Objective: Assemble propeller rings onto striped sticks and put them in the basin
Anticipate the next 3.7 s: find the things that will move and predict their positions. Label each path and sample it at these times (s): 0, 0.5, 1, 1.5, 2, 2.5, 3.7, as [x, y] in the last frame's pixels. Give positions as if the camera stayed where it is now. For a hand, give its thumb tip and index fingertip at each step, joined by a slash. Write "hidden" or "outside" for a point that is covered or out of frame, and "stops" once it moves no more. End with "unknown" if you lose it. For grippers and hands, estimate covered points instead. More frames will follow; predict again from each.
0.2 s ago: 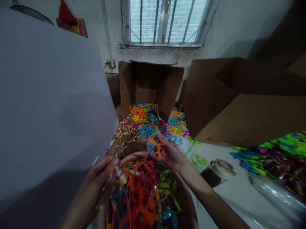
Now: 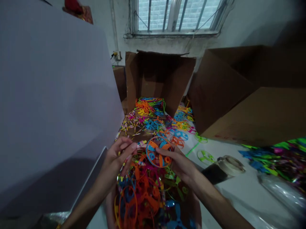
orange propeller ring: [159, 152] [163, 167] [163, 174] [162, 177] [159, 181] [160, 169] [151, 200]
blue propeller ring: [158, 152] [161, 166] [161, 174] [160, 178] [157, 183] [165, 177] [157, 176]
striped stick: [139, 146] [137, 157] [136, 165] [137, 168] [136, 172] [135, 164] hidden
bunch of striped sticks: [122, 162] [125, 160] [126, 167] [126, 171] [125, 175] [124, 167] [135, 178]
left hand: [138, 144]/[136, 145] [144, 156]/[147, 157] [143, 167]/[144, 167] [141, 171]/[143, 170] [140, 173]/[141, 173] [139, 165]/[142, 163] [146, 156]/[143, 163]
right hand: [157, 149]/[156, 147] [158, 161]/[156, 154] [156, 167]/[156, 167] [153, 173]/[154, 171] [150, 174]/[152, 176] [170, 149]/[162, 149] [148, 167]/[148, 169]

